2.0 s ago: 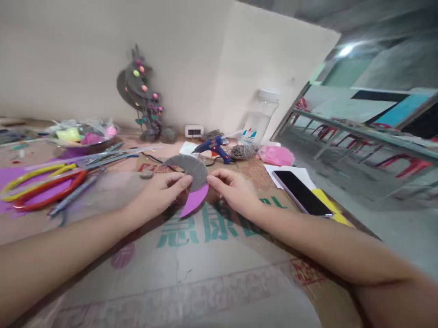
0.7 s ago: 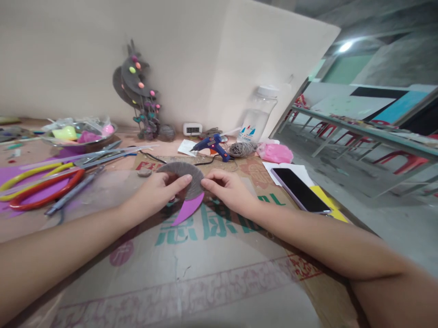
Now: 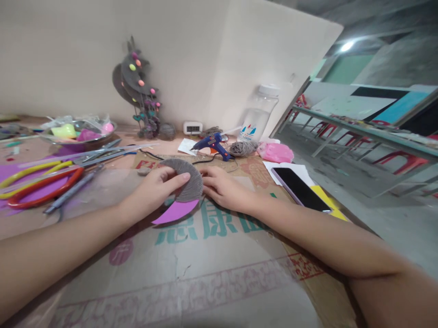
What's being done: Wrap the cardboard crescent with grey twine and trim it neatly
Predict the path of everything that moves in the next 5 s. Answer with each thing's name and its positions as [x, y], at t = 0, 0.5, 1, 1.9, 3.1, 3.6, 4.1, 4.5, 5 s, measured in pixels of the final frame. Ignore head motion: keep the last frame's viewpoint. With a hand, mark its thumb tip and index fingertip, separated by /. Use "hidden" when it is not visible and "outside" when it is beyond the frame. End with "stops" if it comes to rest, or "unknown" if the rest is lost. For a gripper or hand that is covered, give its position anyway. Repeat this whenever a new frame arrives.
small metal thread snips: hidden [217, 156] [218, 163] [222, 180] stops
left hand: [193, 175]/[190, 184] [191, 175]/[185, 197] [190, 174]/[183, 196] [194, 180]/[185, 197] [186, 169]/[187, 183] [186, 168]/[187, 182] [192, 176]/[186, 189] [193, 173]/[186, 188] [195, 178]/[191, 188]
right hand: [201, 186]/[193, 185] [222, 157]/[216, 148] unknown

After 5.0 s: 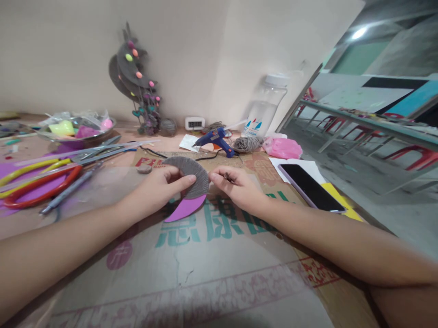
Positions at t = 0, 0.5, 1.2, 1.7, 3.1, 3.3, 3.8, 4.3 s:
purple cardboard crescent wrapped in grey twine: [198, 181] [198, 186] [196, 187] [190, 185] stops
small metal thread snips: [227, 179] [225, 185] [224, 186] [218, 170] [209, 182] stops
left hand: [198, 177]/[193, 187] [199, 183]/[192, 196] [200, 186]/[197, 192] [195, 178]/[195, 183] stops
right hand: [209, 175]/[211, 186] [207, 182]/[208, 189] [206, 187]/[208, 192] [221, 176]/[211, 168] [213, 186]/[204, 175] stops

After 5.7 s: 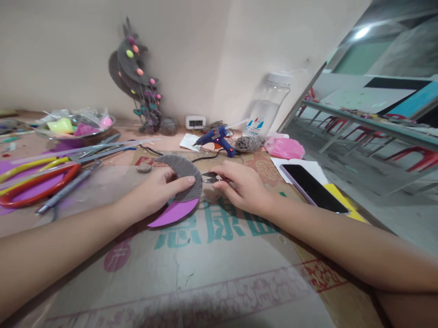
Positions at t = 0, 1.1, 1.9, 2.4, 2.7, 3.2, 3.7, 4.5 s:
purple cardboard crescent wrapped in grey twine: [192, 185] [192, 183] [193, 180] [199, 186] [200, 186] stops
small metal thread snips: [213, 178] [212, 176] [225, 178] [230, 169] [226, 179] stops
left hand: [197, 177]/[196, 184] [197, 177]/[192, 187] [196, 168]/[188, 187] [197, 176]/[185, 197] [201, 184]/[186, 200] [198, 184]/[189, 202] [195, 176]/[192, 196] [200, 187]/[197, 193]
right hand: [214, 184]/[208, 174] [216, 181]/[209, 174] [216, 182]/[211, 178] [212, 174]/[210, 177] [207, 181]/[215, 189] [208, 178]/[220, 188] [207, 179]/[215, 188] [207, 179]/[215, 188]

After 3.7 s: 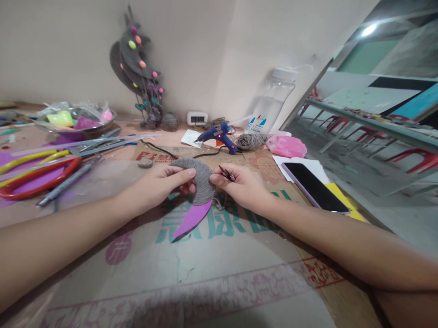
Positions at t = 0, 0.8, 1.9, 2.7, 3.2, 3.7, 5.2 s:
small metal thread snips: [227, 173] [226, 174] [231, 173] [214, 181] stops
left hand: [198, 172]/[194, 191] [202, 183]/[199, 189] [203, 190]/[208, 165] [199, 189]/[208, 164] stops
right hand: [209, 175]/[217, 184] [209, 175]/[217, 185] [212, 173]/[217, 181] [219, 185]/[211, 176] [217, 187]/[211, 180] stops

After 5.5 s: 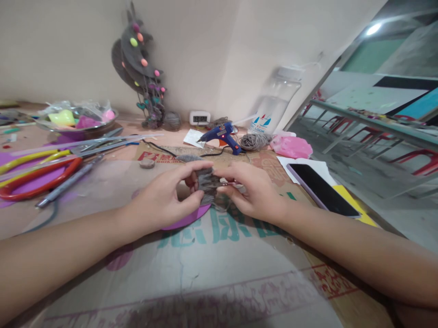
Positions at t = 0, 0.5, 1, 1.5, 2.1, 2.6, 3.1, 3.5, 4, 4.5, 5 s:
purple cardboard crescent wrapped in grey twine: [207, 184] [211, 180] [213, 181] [213, 184] [213, 186] [212, 182] [212, 185] [210, 180] [210, 173] stops
small metal thread snips: [224, 183] [235, 171] [237, 171] [236, 172] [236, 171] [231, 166] [221, 181] [232, 172] [237, 169] stops
left hand: [200, 191]/[212, 165] [201, 180]/[205, 172] [206, 184]/[205, 195] [207, 187]/[201, 199] [204, 197]/[214, 175] [199, 195]/[214, 170] [199, 184]/[214, 168] [199, 184]/[208, 172] [202, 176]/[199, 191] [204, 179]/[196, 197] [205, 186]/[199, 195]
right hand: [221, 188]/[215, 175] [220, 173]/[226, 183] [222, 171]/[232, 183] [221, 172]/[233, 185] [221, 173]/[228, 185] [225, 172]/[224, 169] [220, 186]/[217, 173] [217, 176]/[222, 185] [221, 172]/[229, 182] stops

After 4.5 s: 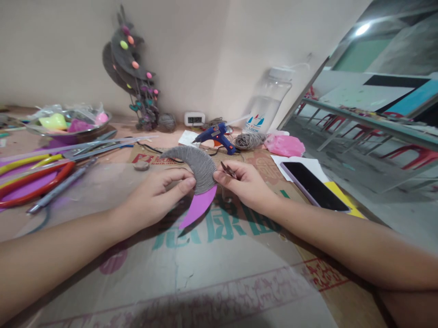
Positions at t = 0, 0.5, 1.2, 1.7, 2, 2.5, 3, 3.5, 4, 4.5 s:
small metal thread snips: [228, 169] [228, 169] [228, 169] [226, 158] [211, 185] [208, 183] [209, 183] [209, 183] [205, 185] [205, 185]
left hand: [197, 180]/[190, 198] [198, 187]/[193, 195] [197, 183]/[196, 170] [199, 187]/[202, 158] [193, 189]/[201, 158] [198, 189]/[201, 157] [196, 189]/[201, 157] [197, 189]/[202, 158] stops
right hand: [212, 173]/[221, 182] [212, 172]/[221, 182] [213, 172]/[221, 182] [221, 166]/[219, 161] [211, 191]/[207, 181] [212, 186]/[209, 179] [212, 185]/[210, 181] [211, 187]/[209, 177] [210, 188]/[209, 182] [211, 188]/[209, 182]

